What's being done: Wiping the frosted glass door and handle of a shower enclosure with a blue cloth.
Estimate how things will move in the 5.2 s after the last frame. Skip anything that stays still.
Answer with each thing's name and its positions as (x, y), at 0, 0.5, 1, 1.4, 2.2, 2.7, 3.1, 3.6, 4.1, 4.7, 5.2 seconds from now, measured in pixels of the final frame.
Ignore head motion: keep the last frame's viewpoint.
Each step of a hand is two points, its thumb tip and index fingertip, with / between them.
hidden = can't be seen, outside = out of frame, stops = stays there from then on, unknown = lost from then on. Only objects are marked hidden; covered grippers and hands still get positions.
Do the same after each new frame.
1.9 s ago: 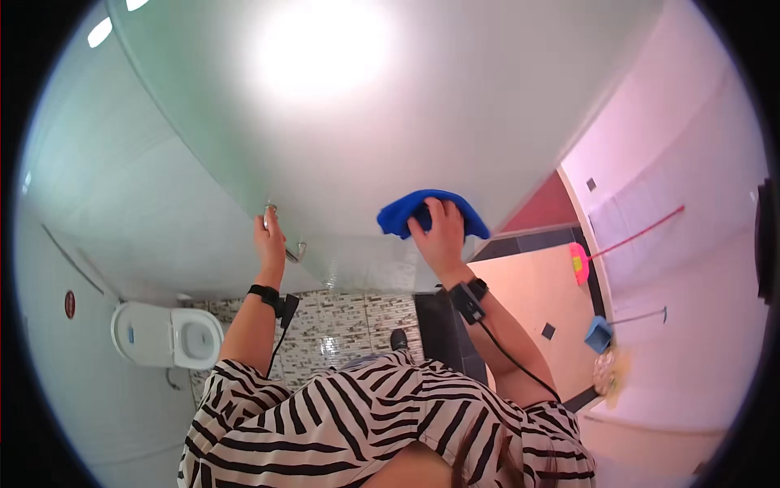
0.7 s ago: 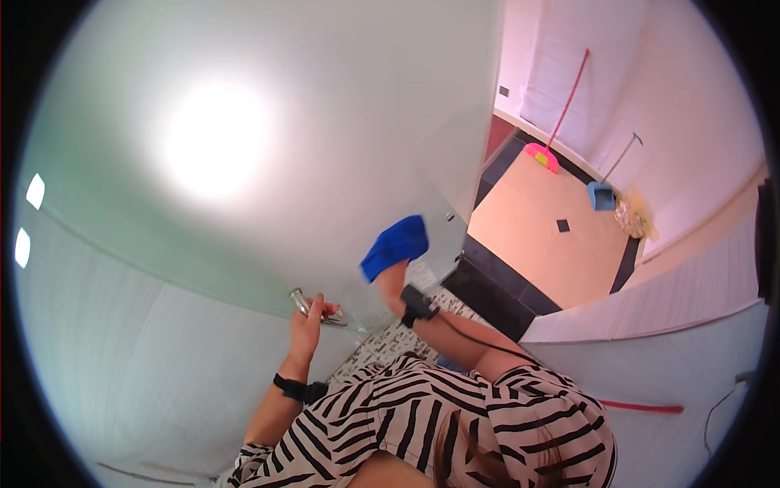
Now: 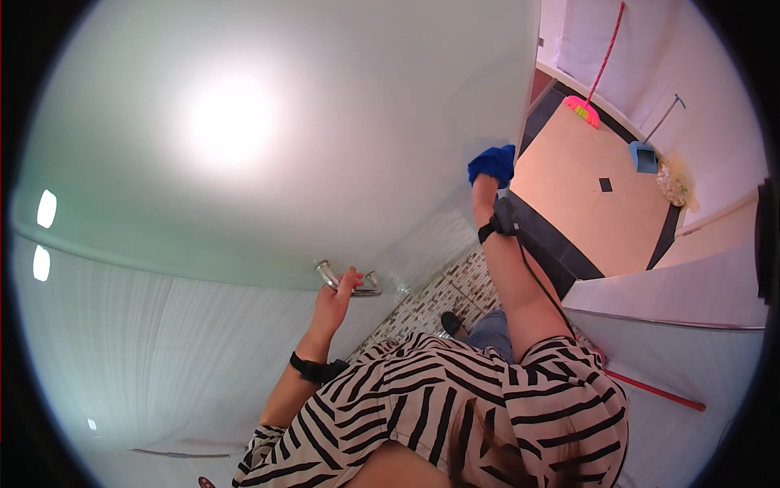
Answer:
blue cloth: (492, 165) (385, 262) (436, 216) (375, 269) (435, 233) (422, 242) (454, 222) (439, 216) (340, 252) (282, 245) (364, 267)
left hand: (350, 271)/(358, 288) (344, 280)/(354, 293) (348, 277)/(356, 288) (343, 281)/(344, 294) (341, 279)/(345, 295) (337, 283)/(345, 296) (338, 284)/(345, 297) (347, 281)/(354, 293) (364, 312)/(356, 306) (363, 329)/(362, 326) (359, 318)/(361, 312)
right hand: (482, 164)/(493, 156) (376, 244)/(386, 254) (436, 205)/(430, 214) (365, 256)/(354, 254) (438, 213)/(434, 216) (418, 237)/(416, 237) (467, 197)/(447, 193) (437, 206)/(440, 201) (344, 285)/(321, 278) (278, 268)/(252, 265) (359, 282)/(342, 272)

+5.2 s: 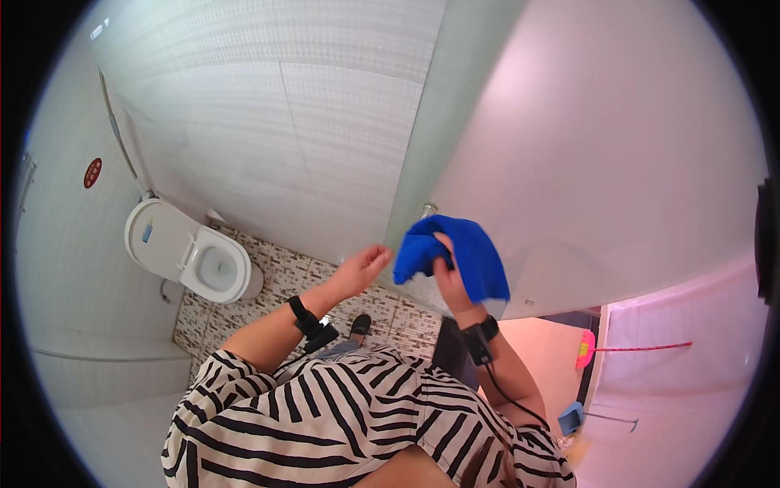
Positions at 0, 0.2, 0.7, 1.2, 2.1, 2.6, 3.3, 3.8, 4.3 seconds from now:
blue cloth: (455, 253) (423, 226) (401, 226) (402, 237) (393, 251) (403, 230) (397, 252) (432, 287) (390, 249)
left hand: (392, 260)/(393, 257) (383, 211)/(380, 198) (423, 162)/(419, 156) (425, 163)/(424, 159) (413, 159)/(420, 150) (405, 156)/(407, 146) (420, 149)/(422, 141) stops
right hand: (437, 252)/(443, 235) (414, 228)/(434, 217) (417, 215)/(406, 219) (400, 240)/(410, 235) (397, 255)/(403, 246) (401, 223)/(405, 218) (399, 253)/(406, 242) (448, 296)/(443, 289) (408, 240)/(402, 237)

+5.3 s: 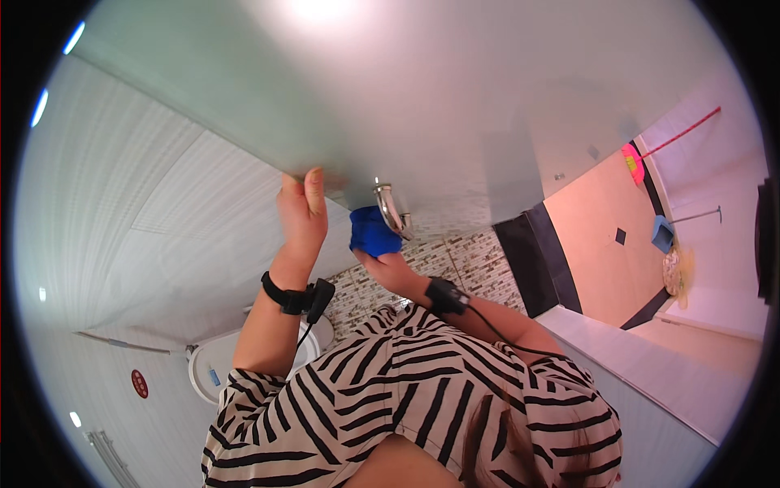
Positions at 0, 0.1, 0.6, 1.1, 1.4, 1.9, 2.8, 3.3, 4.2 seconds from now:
blue cloth: (373, 232) (370, 229) (400, 229) (415, 226) (429, 221) (442, 214) (532, 192) (526, 182) (541, 182)
left hand: (314, 166)/(315, 158) (310, 168)/(312, 160) (312, 167)/(312, 158) (307, 168)/(309, 157) (302, 171)/(305, 160) (328, 231)/(321, 216) (404, 233)/(404, 231) (404, 227)/(407, 224) (400, 226)/(405, 221)
right hand: (356, 255)/(354, 246) (351, 239)/(352, 232) (377, 238)/(385, 228) (407, 234)/(408, 227) (424, 227)/(423, 215) (441, 223)/(440, 212) (510, 198)/(536, 173) (494, 177)/(530, 163) (521, 171)/(550, 164)

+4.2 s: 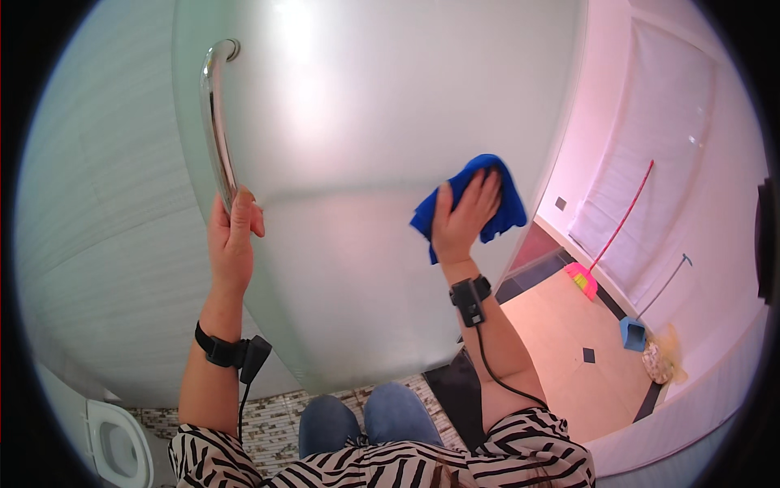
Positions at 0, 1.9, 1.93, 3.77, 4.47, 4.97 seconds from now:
blue cloth: (472, 201) (521, 189) (521, 195) (349, 266) (291, 261) (330, 290)
right hand: (440, 188)/(478, 168) (535, 166)/(549, 160) (536, 173)/(544, 168) (332, 287)/(318, 264) (261, 281)/(257, 267) (308, 305)/(298, 289)

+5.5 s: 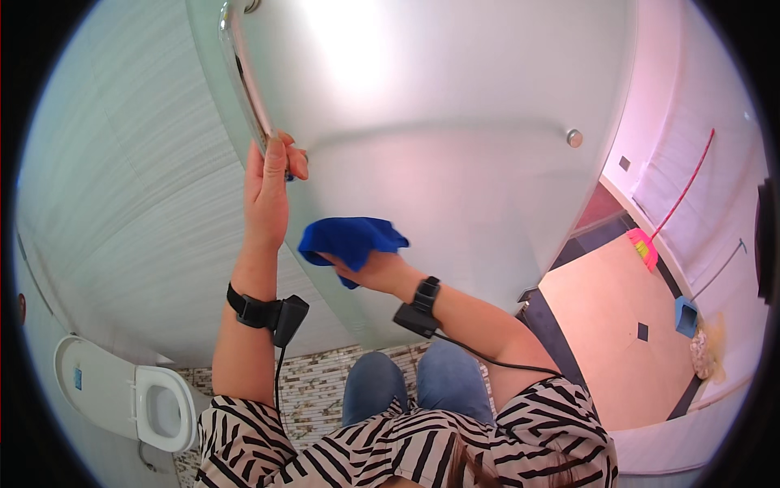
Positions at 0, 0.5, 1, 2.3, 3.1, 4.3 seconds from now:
blue cloth: (351, 242) (434, 209) (511, 211) (561, 225) (537, 261) (535, 263)
left hand: (270, 140)/(292, 142) (257, 143)/(280, 141) (254, 142)/(276, 139) (243, 143)/(267, 137) (250, 130)/(276, 127) (240, 135)/(267, 130)
right hand: (331, 258)/(327, 240) (389, 224)/(402, 198) (471, 209)/(498, 190) (558, 204)/(580, 201) (544, 247)/(560, 246) (547, 244)/(554, 241)

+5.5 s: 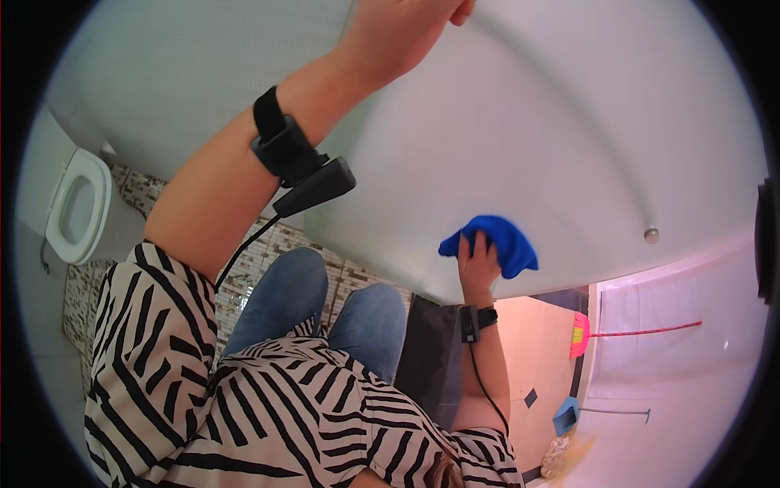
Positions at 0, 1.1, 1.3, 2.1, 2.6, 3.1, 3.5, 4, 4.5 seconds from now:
blue cloth: (491, 243) (419, 216) (444, 217) (425, 193) (404, 212) (389, 225) (381, 233) (438, 257) (395, 256)
right hand: (454, 233)/(471, 223) (392, 216)/(393, 208) (414, 214)/(415, 204) (382, 195)/(381, 185) (349, 229)/(347, 216) (342, 231)/(338, 219) (367, 249)/(362, 236) (435, 245)/(465, 256) (434, 262)/(422, 247)

